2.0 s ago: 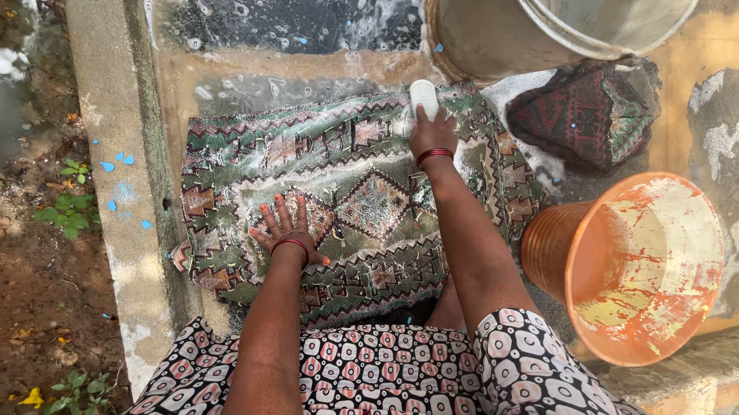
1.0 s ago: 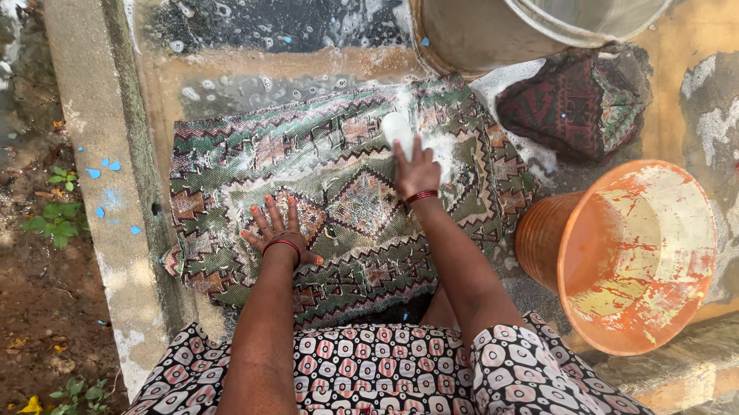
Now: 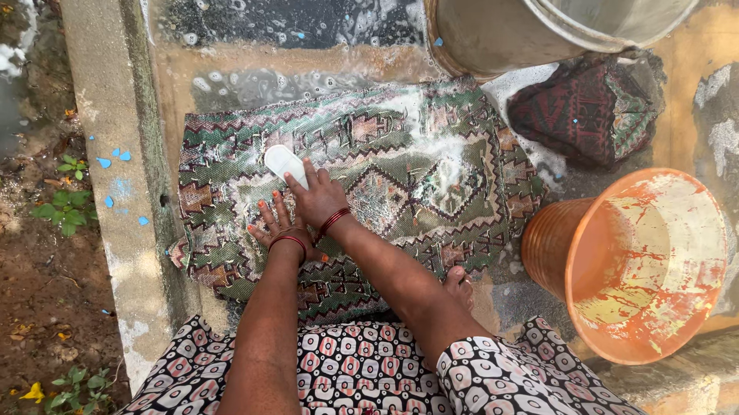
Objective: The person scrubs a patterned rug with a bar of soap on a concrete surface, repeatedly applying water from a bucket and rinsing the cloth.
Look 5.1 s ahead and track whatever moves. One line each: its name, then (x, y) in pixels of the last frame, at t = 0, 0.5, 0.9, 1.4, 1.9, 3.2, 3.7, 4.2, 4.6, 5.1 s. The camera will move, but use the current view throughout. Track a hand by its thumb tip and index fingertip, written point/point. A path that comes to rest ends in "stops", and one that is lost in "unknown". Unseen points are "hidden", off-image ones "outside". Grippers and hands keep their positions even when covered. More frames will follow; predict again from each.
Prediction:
white scrub brush: (288, 167) (353, 171) (477, 152) (463, 155) (402, 172) (363, 247) (428, 155) (433, 144) (338, 166) (288, 175)
right hand: (309, 193)/(298, 172) (358, 197)/(357, 176) (458, 177)/(463, 158) (446, 179)/(448, 162) (403, 202)/(395, 186) (381, 264)/(366, 254) (416, 188)/(416, 169) (422, 173)/(422, 155) (350, 196)/(345, 176) (312, 194)/(304, 176)

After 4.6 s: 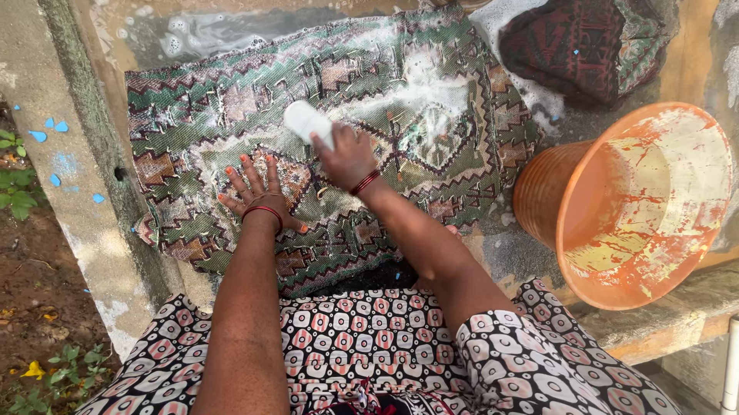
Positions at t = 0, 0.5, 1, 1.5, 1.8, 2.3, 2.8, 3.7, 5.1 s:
white scrub brush: (311, 124) (256, 138) (257, 106) (343, 42) (264, 81) (244, 131) (331, 89) (264, 68) (401, 67)
right hand: (326, 157)/(319, 135) (285, 156)/(274, 137) (278, 129)/(269, 112) (340, 72)/(341, 63) (281, 108)/(280, 94) (268, 151)/(257, 131) (329, 123)/(328, 104) (279, 99)/(278, 85) (389, 100)/(391, 77)

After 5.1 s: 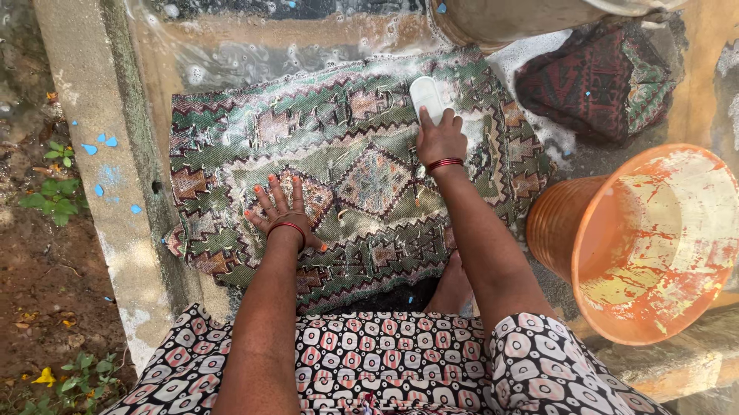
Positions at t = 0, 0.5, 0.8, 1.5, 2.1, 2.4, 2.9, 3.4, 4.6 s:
white scrub brush: (428, 100) (405, 92) (280, 144) (325, 185) (500, 142) (564, 186) (561, 175) (552, 177) (552, 172)
left hand: (325, 249)/(292, 176) (326, 249)/(294, 177) (323, 251)/(296, 183) (326, 253)/(295, 179) (342, 225)/(326, 189) (361, 243)/(354, 211) (337, 253)/(337, 224) (330, 242)/(333, 224) (338, 195)/(338, 188)
right hand: (415, 129)/(418, 109) (389, 122)/(389, 103) (296, 166)/(292, 146) (343, 206)/(335, 186) (513, 165)/(503, 146) (586, 215)/(567, 184) (576, 196)/(559, 170) (565, 205)/(557, 176) (563, 197)/(559, 175)

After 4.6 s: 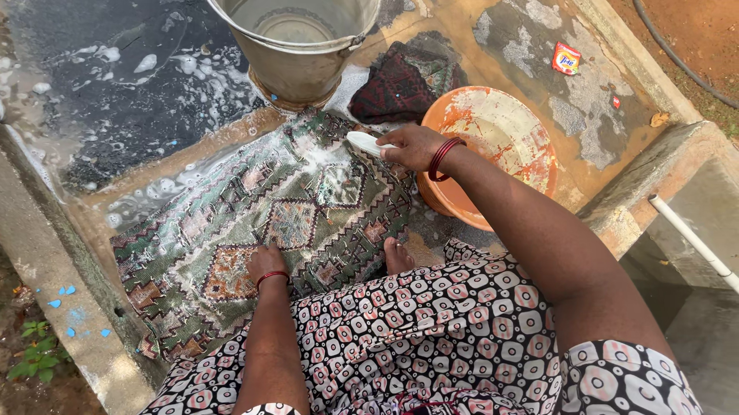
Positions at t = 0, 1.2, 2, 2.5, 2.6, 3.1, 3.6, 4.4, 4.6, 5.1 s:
white scrub brush: (369, 144) (386, 138) (392, 147) (335, 162) (338, 160) (285, 265) (336, 152) (314, 154) (324, 149) (338, 185)
green patterned rug: (274, 231) (274, 231) (264, 260) (264, 271) (263, 272) (258, 284) (261, 269) stops
left hand: (274, 257)/(272, 253) (304, 257)/(293, 241) (248, 313)/(234, 320) (273, 264)/(260, 250) (263, 269)/(246, 253) (258, 265)/(241, 251) (258, 263)/(238, 246) (273, 263)/(252, 248) (273, 263)/(244, 246) (277, 274)/(217, 265)
right hand: (383, 154)/(380, 143) (401, 152)/(397, 138) (407, 160)/(401, 146) (338, 179)/(348, 173) (332, 173)/(343, 176) (300, 272)/(292, 250) (327, 166)/(324, 172) (310, 158)/(315, 162) (319, 168)/(321, 156) (327, 208)/(338, 180)

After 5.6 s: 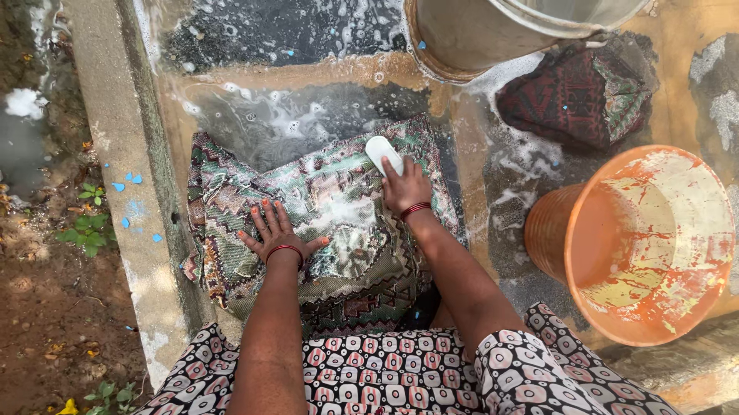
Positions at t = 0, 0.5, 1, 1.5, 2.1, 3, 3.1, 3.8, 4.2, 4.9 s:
white scrub brush: (385, 157) (398, 133) (417, 136) (416, 155) (418, 137) (308, 169) (372, 138) (425, 128) (357, 149) (404, 131)
right hand: (379, 182)/(377, 160) (391, 156)/(392, 137) (405, 159)/(410, 140) (405, 179)/(406, 161) (404, 160)/(407, 142) (327, 188)/(319, 170) (367, 164)/(366, 146) (409, 148)/(412, 132) (357, 174)/(359, 161) (391, 154)/(393, 141)

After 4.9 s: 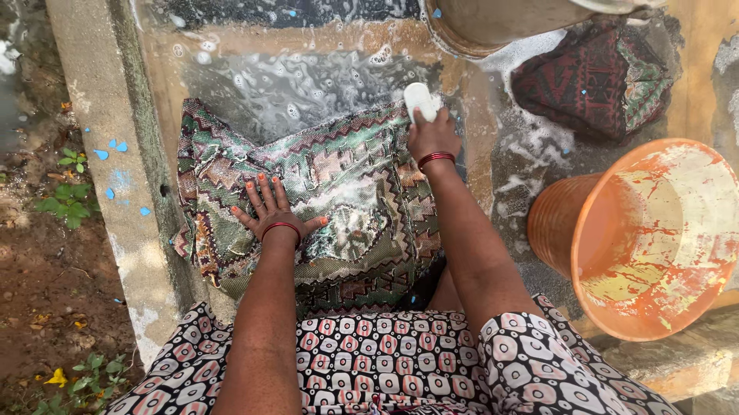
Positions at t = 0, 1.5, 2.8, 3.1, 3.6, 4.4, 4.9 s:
white scrub brush: (420, 104) (315, 192) (478, 133) (467, 134) (473, 135) (407, 184) (393, 163)
green patterned rug: (314, 211) (314, 211) (314, 211) (314, 211) (311, 168) (298, 164) (297, 159)
left hand: (328, 224)/(275, 181) (327, 223)/(276, 176) (332, 222)/(278, 178) (322, 201)/(288, 176) (262, 128)/(255, 119) (388, 253)/(377, 246) (382, 252)/(384, 247)
right hand: (404, 128)/(407, 114) (334, 211)/(324, 190) (463, 159)/(468, 138) (454, 158)/(482, 140) (458, 154)/(485, 135) (416, 205)/(404, 183) (404, 190)/(387, 181)

